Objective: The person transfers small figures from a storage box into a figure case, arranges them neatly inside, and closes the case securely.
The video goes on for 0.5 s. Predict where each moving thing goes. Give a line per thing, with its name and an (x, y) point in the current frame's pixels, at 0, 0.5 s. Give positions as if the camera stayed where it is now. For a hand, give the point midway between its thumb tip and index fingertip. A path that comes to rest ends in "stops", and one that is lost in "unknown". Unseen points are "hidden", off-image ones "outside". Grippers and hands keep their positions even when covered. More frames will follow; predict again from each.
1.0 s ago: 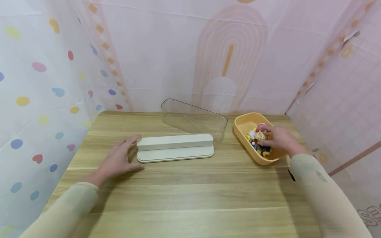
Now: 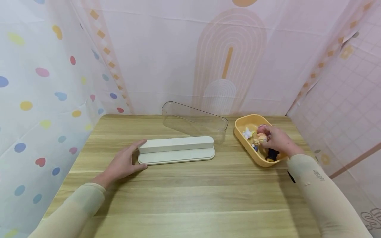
orange figure with white hat: (261, 138) (260, 130)
right hand: (250, 139) (250, 130)

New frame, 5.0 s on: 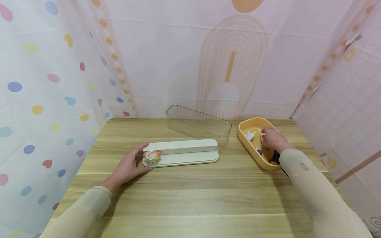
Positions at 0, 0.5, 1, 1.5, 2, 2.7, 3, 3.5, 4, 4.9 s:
pink figure with white hat: hidden (264, 135) (263, 140) (264, 138) (263, 137) (264, 134) (261, 133) (240, 138) (209, 143) (173, 152)
right hand: (253, 136) (251, 134) (252, 139) (253, 136) (252, 135) (254, 133) (250, 133) (231, 137) (200, 142) (162, 151)

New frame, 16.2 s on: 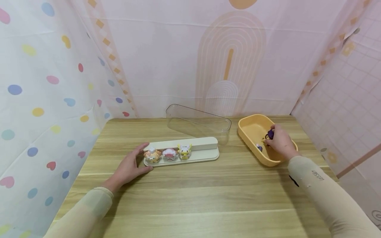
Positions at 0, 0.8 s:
yellow figure with purple hood: (270, 135) (265, 123)
right hand: (258, 134) (255, 124)

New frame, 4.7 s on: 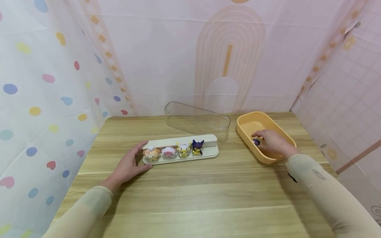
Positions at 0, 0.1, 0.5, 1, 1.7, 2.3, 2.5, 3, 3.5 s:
small blue and white figure: (257, 142) (257, 142) (261, 140) (257, 137) (256, 137) (255, 139) (254, 139) (255, 136) (249, 123)
right hand: (245, 140) (244, 141) (251, 139) (246, 137) (245, 137) (246, 138) (247, 139) (246, 137) (244, 123)

